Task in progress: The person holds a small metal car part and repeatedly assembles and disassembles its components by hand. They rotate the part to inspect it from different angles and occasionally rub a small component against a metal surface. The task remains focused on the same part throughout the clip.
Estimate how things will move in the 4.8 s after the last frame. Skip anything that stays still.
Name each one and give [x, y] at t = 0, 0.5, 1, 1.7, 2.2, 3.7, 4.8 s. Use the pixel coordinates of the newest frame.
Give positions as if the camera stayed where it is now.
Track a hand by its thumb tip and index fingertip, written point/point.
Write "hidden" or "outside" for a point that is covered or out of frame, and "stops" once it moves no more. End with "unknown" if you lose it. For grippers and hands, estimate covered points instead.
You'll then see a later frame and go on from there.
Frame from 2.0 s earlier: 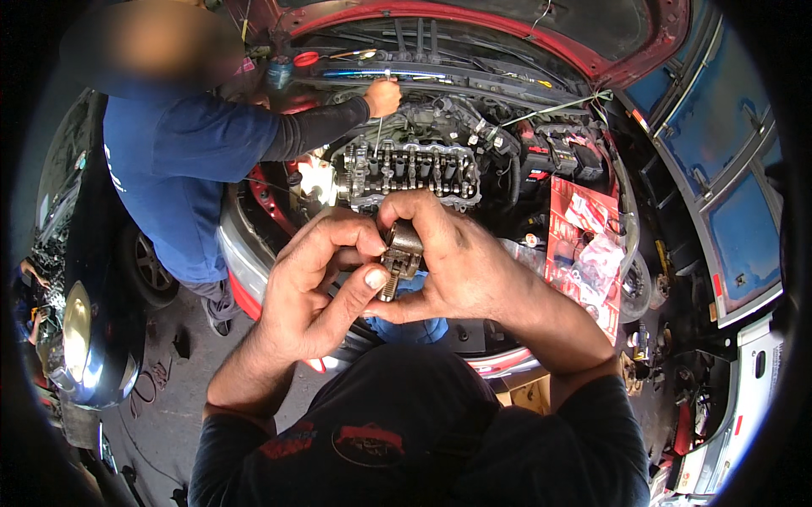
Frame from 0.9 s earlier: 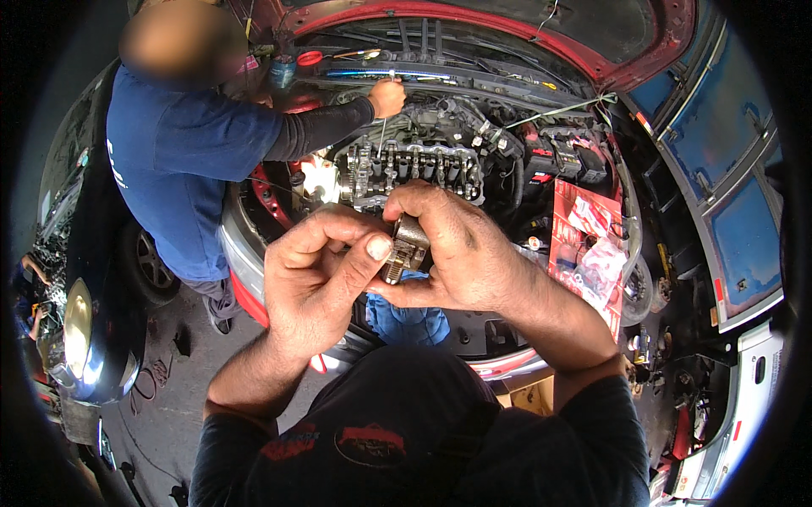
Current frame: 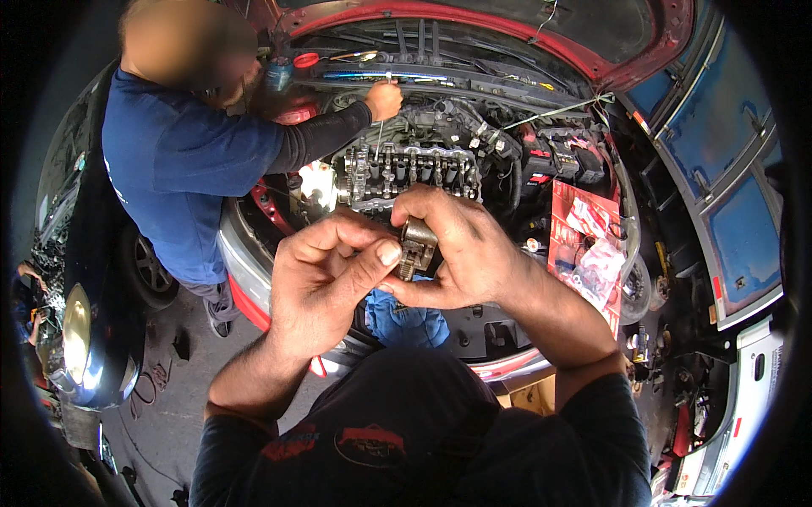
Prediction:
metal timing chain tensioner: [416, 248] [422, 275] [384, 285] [372, 258] [364, 250] [368, 255] [395, 277]
left hand: [385, 249]/[384, 244] [384, 283]/[397, 273] [337, 250]/[396, 253] [300, 188]/[391, 210] [270, 193]/[378, 222] [282, 185]/[394, 217] [343, 199]/[427, 257]
right hand: [384, 287]/[394, 208] [391, 302]/[407, 261] [378, 293]/[385, 258] [388, 258]/[369, 229] [387, 277]/[373, 259] [384, 274]/[370, 229] [412, 266]/[403, 253]

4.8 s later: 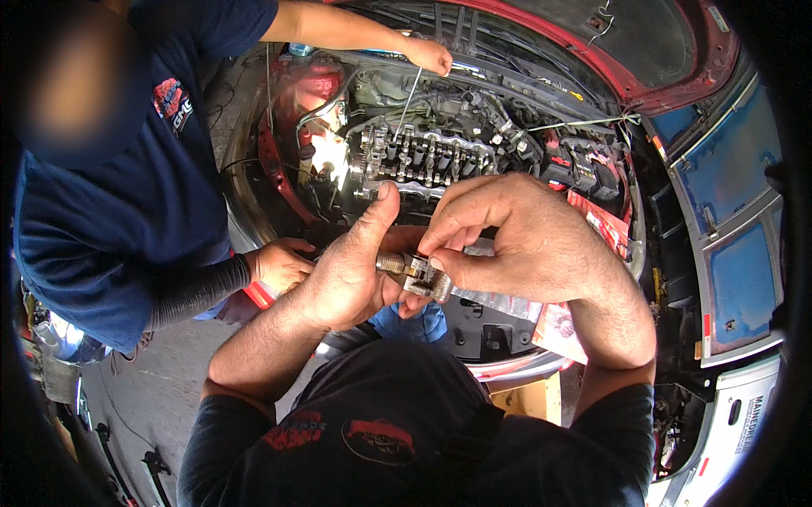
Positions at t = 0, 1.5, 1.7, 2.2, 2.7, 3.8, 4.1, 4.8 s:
metal timing chain tensioner: [420, 273] [407, 248] [404, 243] [399, 239] [404, 228] [424, 220] [422, 224] [432, 242]
left hand: [373, 178]/[453, 255] [380, 176]/[430, 217] [380, 174]/[422, 211] [368, 173]/[417, 202] [373, 161]/[420, 194] [383, 157]/[434, 195] [380, 164]/[432, 198] [402, 223]/[438, 198]
right hand: [442, 265]/[433, 248] [423, 246]/[418, 233] [422, 235]/[415, 226] [416, 232]/[403, 221] [413, 251]/[404, 209] [435, 241]/[438, 196] [420, 263]/[436, 227] [430, 278]/[448, 262]

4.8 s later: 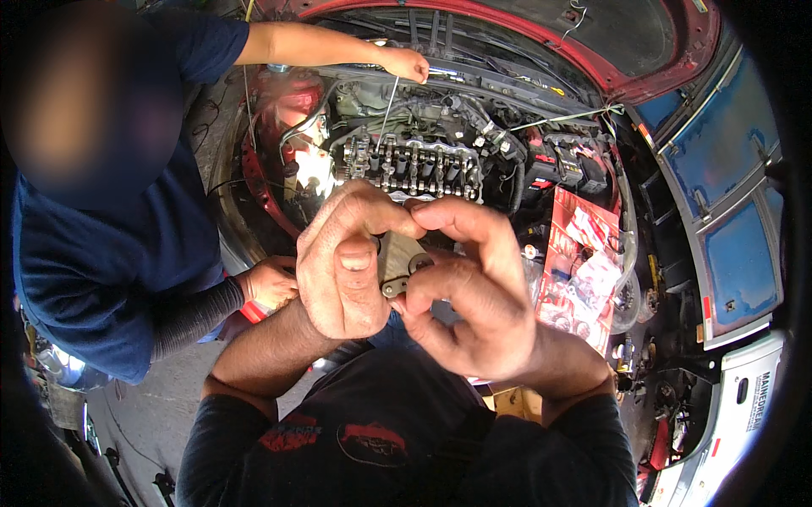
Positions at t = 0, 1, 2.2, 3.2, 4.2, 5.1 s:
metal timing chain tensioner: [401, 264] [403, 282] [407, 234] [405, 232] [430, 243] [395, 321]
left hand: [362, 253]/[405, 219] [365, 305]/[418, 239] [381, 179]/[412, 172] [362, 163]/[419, 196] [382, 258]/[443, 211] [391, 349]/[393, 293]
right hand: [405, 296]/[419, 281] [402, 319]/[421, 299] [405, 250]/[398, 207] [417, 250]/[414, 211] [441, 269]/[457, 220] [403, 285]/[381, 299]

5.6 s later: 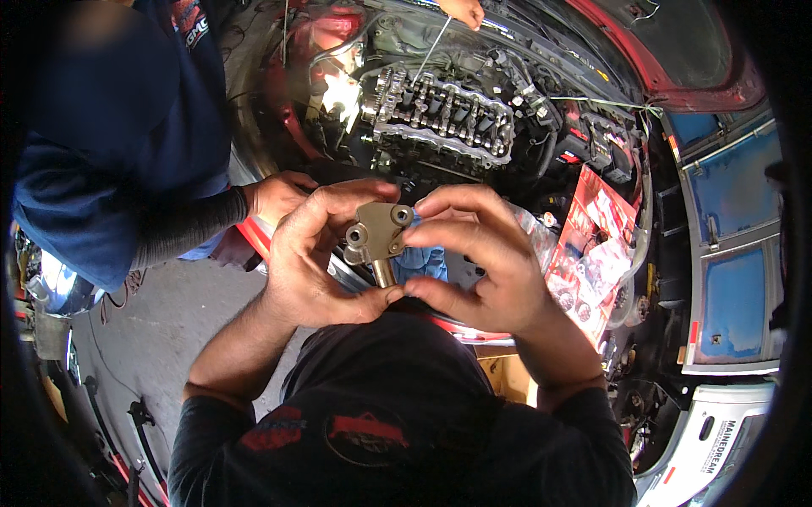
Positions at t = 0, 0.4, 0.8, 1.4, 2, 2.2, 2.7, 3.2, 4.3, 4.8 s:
metal timing chain tensioner: [378, 237] [404, 233] [447, 175] [455, 141] [452, 123] [463, 113] [480, 95] [473, 115] [486, 133] [490, 142]
left hand: [396, 293]/[381, 203] [413, 316]/[419, 169] [438, 315]/[460, 118] [436, 279]/[462, 75] [435, 256]/[452, 64] [449, 265]/[469, 53] [463, 227]/[451, 43] [485, 202]/[478, 70] [465, 199]/[478, 75] [473, 192]/[468, 95]
right hand: [412, 273]/[421, 224] [450, 266]/[456, 227] [473, 250]/[507, 155] [495, 187]/[532, 139] [503, 172]/[533, 112] [514, 154]/[534, 106] [539, 115]/[533, 74] [515, 117]/[509, 101] [462, 223]/[510, 40] [492, 227]/[487, 72]

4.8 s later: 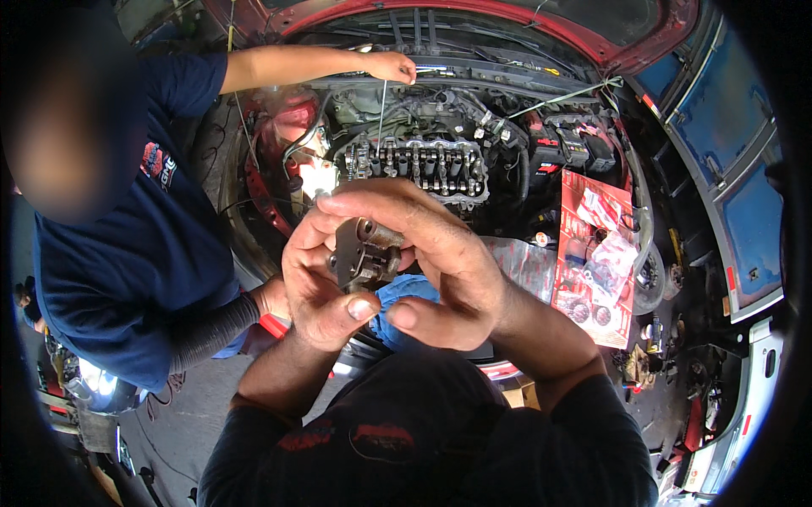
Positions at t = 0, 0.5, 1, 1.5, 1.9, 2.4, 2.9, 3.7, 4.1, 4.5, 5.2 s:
metal timing chain tensioner: [367, 253] [352, 251] [370, 261] [377, 237] [379, 237] [383, 255] [387, 238] [366, 271] [365, 278] [380, 287] [380, 270]
left hand: [359, 301]/[358, 204] [379, 304]/[349, 212] [388, 311]/[378, 223] [367, 274]/[373, 196] [364, 264]/[387, 196] [362, 303]/[377, 219] [378, 279]/[380, 207] [390, 302]/[364, 223] [393, 312]/[364, 228] [399, 325]/[380, 238] [388, 312]/[395, 226]
right hand: [380, 324]/[338, 203] [408, 258]/[371, 213] [407, 267]/[379, 247] [380, 271]/[355, 208] [378, 263]/[355, 221] [377, 280]/[368, 239] [388, 263]/[377, 226] [401, 296]/[394, 262] [408, 296]/[396, 271] [418, 296]/[408, 279] [412, 284]/[370, 242]

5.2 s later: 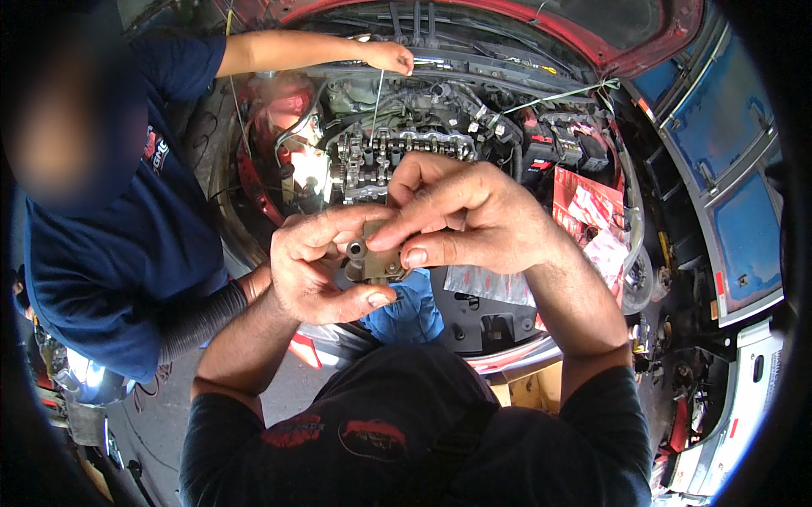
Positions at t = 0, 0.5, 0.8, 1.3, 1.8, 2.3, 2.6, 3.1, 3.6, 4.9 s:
metal timing chain tensioner: [377, 253] [382, 239] [388, 227] [385, 223] [378, 233] [382, 264] [381, 270] [370, 260] [318, 221] [373, 274]
left hand: [383, 297]/[393, 209] [385, 283]/[396, 209] [390, 280]/[399, 197] [387, 283]/[387, 183] [369, 300]/[389, 193] [379, 306]/[394, 217] [340, 261]/[386, 266] [336, 252]/[365, 255] [274, 220]/[319, 235] [311, 284]/[325, 303]
right hand: [409, 268]/[368, 224] [402, 231]/[360, 192] [413, 209]/[364, 180] [410, 197]/[364, 173] [402, 211]/[361, 182] [407, 278]/[396, 241] [407, 289]/[402, 257] [403, 275]/[391, 238] [356, 251]/[318, 194] [384, 276]/[369, 252]

